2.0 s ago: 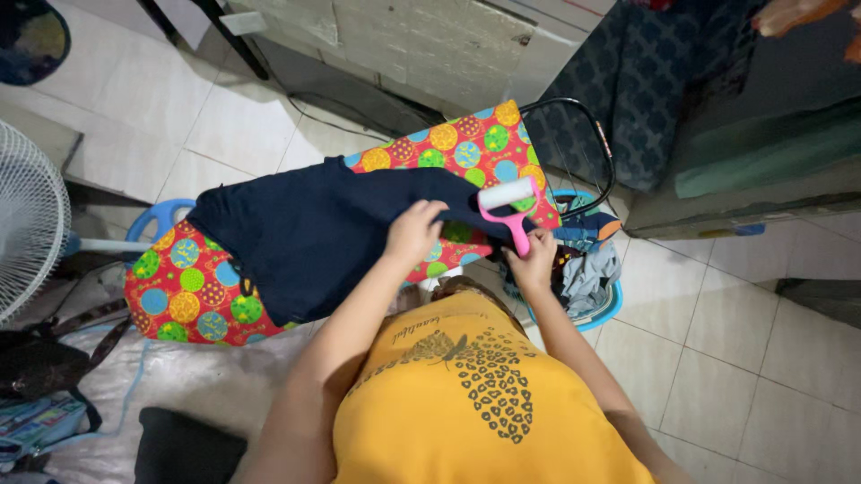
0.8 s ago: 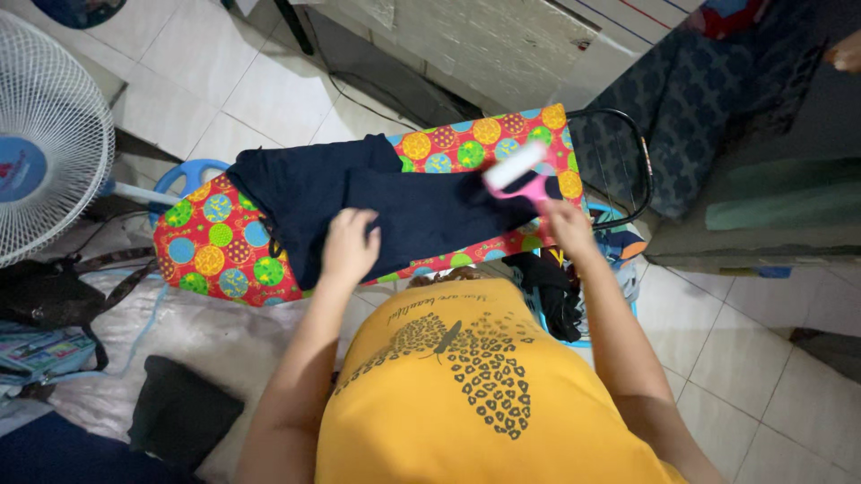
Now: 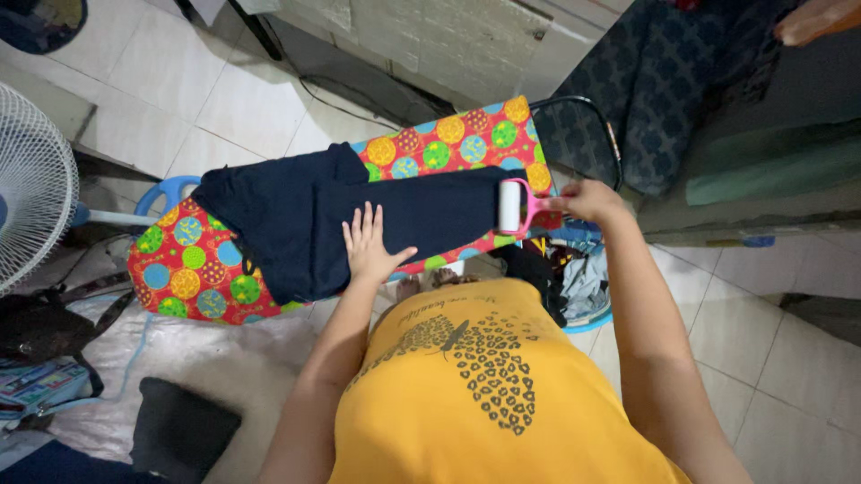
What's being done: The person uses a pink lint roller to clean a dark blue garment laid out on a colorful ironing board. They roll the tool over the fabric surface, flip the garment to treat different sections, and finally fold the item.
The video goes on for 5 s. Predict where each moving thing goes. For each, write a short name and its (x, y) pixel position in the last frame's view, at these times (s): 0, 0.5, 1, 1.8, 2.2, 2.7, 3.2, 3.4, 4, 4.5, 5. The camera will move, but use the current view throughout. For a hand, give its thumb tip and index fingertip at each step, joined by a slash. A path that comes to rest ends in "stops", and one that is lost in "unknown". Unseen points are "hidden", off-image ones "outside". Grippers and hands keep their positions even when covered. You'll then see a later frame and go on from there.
pink lint roller: (521, 206) (393, 218) (526, 182) (580, 145) (586, 159) stops
dark blue pants: (350, 215) (330, 221) (341, 213) (337, 219) (343, 231) (336, 232) (333, 245) (323, 247) (309, 246) (304, 259) (304, 246)
left hand: (414, 252)/(376, 206) (415, 261)/(364, 209) (414, 258)/(367, 207) (389, 244)/(373, 216) (290, 259)/(269, 253) (300, 274)/(269, 276) (244, 305)/(236, 309) (231, 320)/(209, 324) (197, 233)/(189, 238) (214, 273)/(207, 258) (136, 272)/(118, 266)
right hand: (544, 206)/(559, 204) (417, 213)/(433, 212) (560, 174)/(569, 182) (565, 177)/(585, 161) (459, 244)/(442, 224) (432, 218)/(427, 183) (473, 195)/(465, 182) (470, 190)/(463, 177) (333, 250)/(314, 230) (260, 218)/(239, 221) (364, 122)/(364, 114)

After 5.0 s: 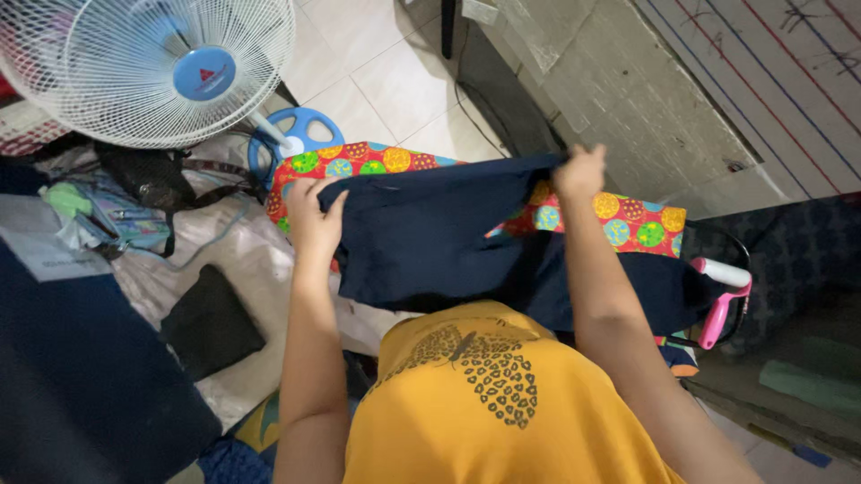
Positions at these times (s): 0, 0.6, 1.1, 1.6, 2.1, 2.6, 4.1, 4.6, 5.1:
dark blue pants: (464, 242) (490, 246) (502, 270) (506, 243) (499, 256) (505, 258) (424, 237) (426, 247) (474, 248)
left hand: (343, 195)/(334, 183) (338, 171)/(353, 158) (332, 226)/(338, 201) (321, 188)/(327, 161) (332, 235)/(310, 220) (449, 265)/(437, 228) (374, 240)/(385, 228) (360, 237)/(334, 225) (472, 277)/(457, 233)
right hand: (564, 164)/(566, 157) (690, 208)/(704, 211) (627, 330)/(634, 324) (659, 305)/(670, 303) (683, 295)/(694, 301) (695, 277)/(682, 261) (436, 295)/(423, 259) (513, 262)/(536, 248) (559, 257)/(563, 244)

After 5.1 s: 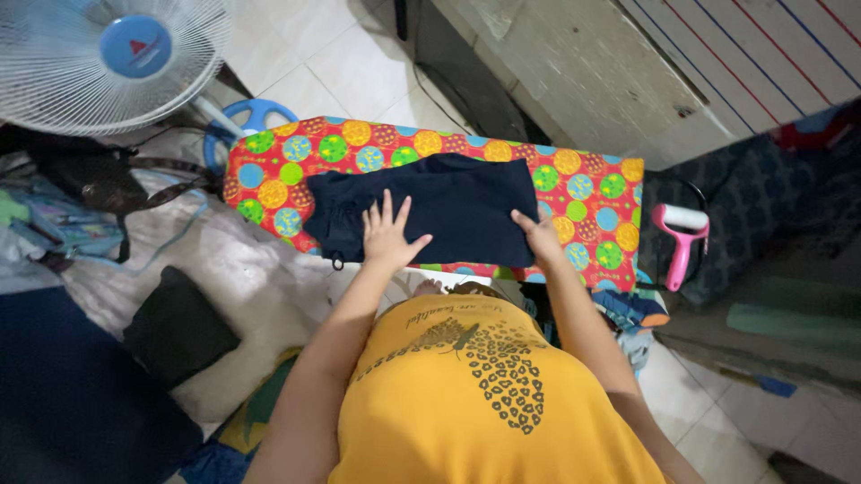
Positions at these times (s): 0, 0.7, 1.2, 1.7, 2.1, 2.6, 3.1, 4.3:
dark blue pants: (430, 211) (405, 215) (402, 210) (400, 220) (409, 228) (422, 227) (434, 222) (473, 207)
left hand: (430, 240)/(411, 197) (355, 208)/(355, 200) (350, 183)/(335, 165) (342, 165)/(338, 171) (356, 176)/(357, 169) (422, 164)/(403, 158) (413, 190)/(402, 181) (426, 223)/(419, 229)
right hand: (514, 213)/(518, 202) (386, 271)/(376, 228) (435, 273)/(407, 238) (456, 281)/(450, 268) (474, 269)/(469, 244) (504, 228)/(497, 214) (495, 217)/(489, 208) (529, 234)/(532, 237)

